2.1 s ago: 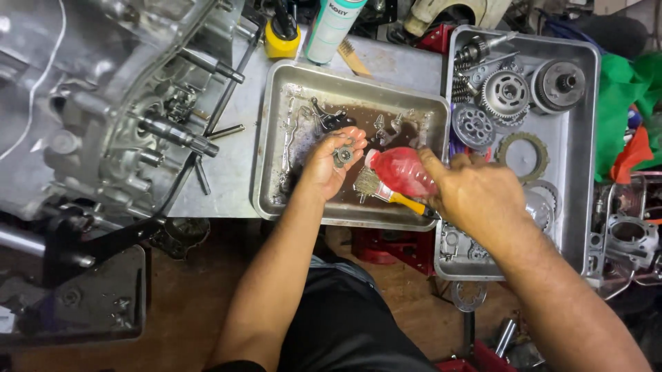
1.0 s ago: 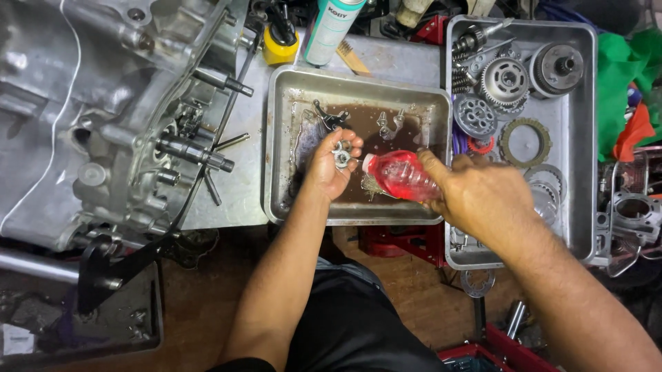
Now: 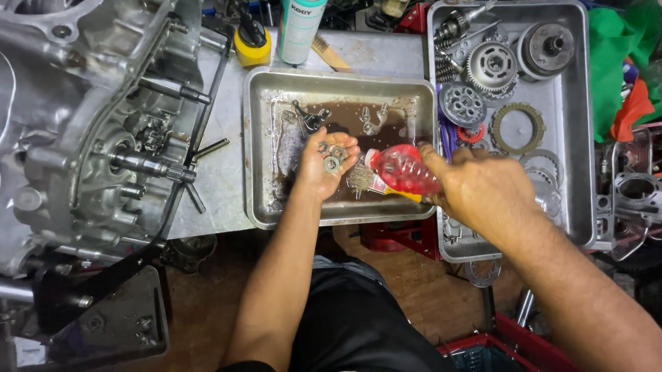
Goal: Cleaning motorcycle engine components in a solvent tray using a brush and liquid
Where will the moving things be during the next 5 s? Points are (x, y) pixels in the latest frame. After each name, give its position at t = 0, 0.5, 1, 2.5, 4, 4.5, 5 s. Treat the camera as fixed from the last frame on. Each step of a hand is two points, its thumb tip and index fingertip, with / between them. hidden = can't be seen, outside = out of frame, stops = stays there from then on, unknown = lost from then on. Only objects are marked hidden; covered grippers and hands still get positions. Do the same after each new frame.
clear plastic bottle of red liquid: (408, 169) (405, 179) (410, 174) (419, 143) hidden hidden hidden
handful of small metal nuts and washers: (332, 158) (333, 152) (334, 150) (328, 138) (231, 281) (257, 337) (281, 351)
green air blow gun: hidden hidden hidden hidden (593, 284) (563, 273) (501, 347)
left hand: (323, 128)/(345, 138) (332, 129)/(343, 124) (350, 142)/(349, 145) (337, 125)/(335, 129) (219, 260)/(229, 261) (245, 316)/(253, 312) (261, 344)/(274, 336)
right hand: (434, 204)/(423, 157) (433, 209)/(423, 161) (436, 207)/(422, 148) (449, 174)/(437, 125) (511, 281)/(536, 279) (552, 263)/(573, 266) unknown

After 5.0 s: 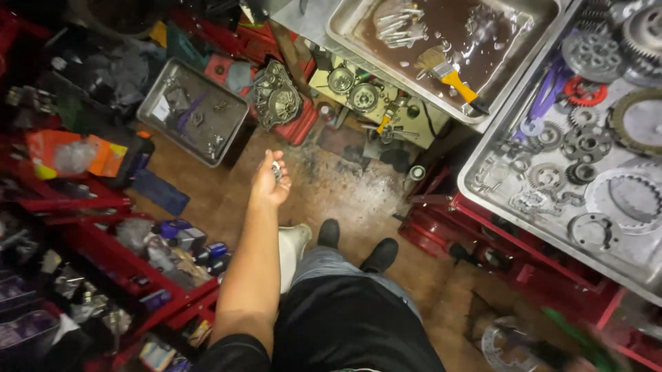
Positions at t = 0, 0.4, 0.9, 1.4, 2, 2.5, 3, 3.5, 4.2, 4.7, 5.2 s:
handful of small metal nuts and washers: (276, 170) (265, 186) (248, 188) (253, 182) (265, 180) (266, 177) (259, 173) (266, 177) (267, 176) hidden hidden
green air blow gun: (458, 311) (285, 245) (241, 213) (243, 207) (252, 203) (250, 200) (256, 205) (251, 196) (248, 195) (264, 193) (267, 200)
left hand: (269, 150)/(280, 154) (255, 166)/(264, 170) (242, 168)/(247, 173) (251, 163)/(256, 164) (259, 162)/(269, 164) (261, 163)/(269, 164) (252, 158)/(260, 159) (260, 157)/(268, 162) (268, 157)/(272, 158) (260, 148)/(265, 153) (264, 153)/(268, 156)

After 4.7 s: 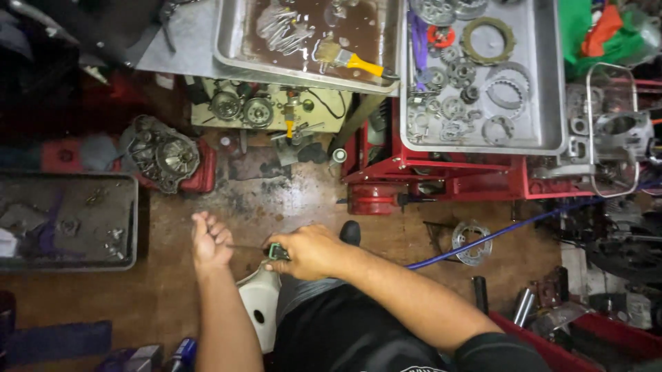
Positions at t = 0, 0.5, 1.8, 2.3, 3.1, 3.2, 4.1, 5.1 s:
handful of small metal nuts and washers: hidden hidden hidden (220, 236) (238, 219) (253, 213) (376, 138) (430, 62)
green air blow gun: (276, 251) (280, 253) (297, 249) (304, 235) (322, 227) (334, 220) (491, 189) (518, 229)
left hand: (194, 214)/(203, 216) (200, 217)/(206, 218) (235, 242)/(235, 245) (232, 232)/(237, 231) (223, 200)/(236, 209) (240, 192)/(252, 202) (379, 126)/(379, 122) (432, 67)/(434, 65)
right hand: (267, 266)/(269, 247) (272, 271)/(275, 254) (282, 264)/(279, 248) (289, 253)/(287, 237) (310, 238)/(309, 223) (321, 231)/(320, 216) (482, 193)/(475, 180) (510, 230)/(511, 218)

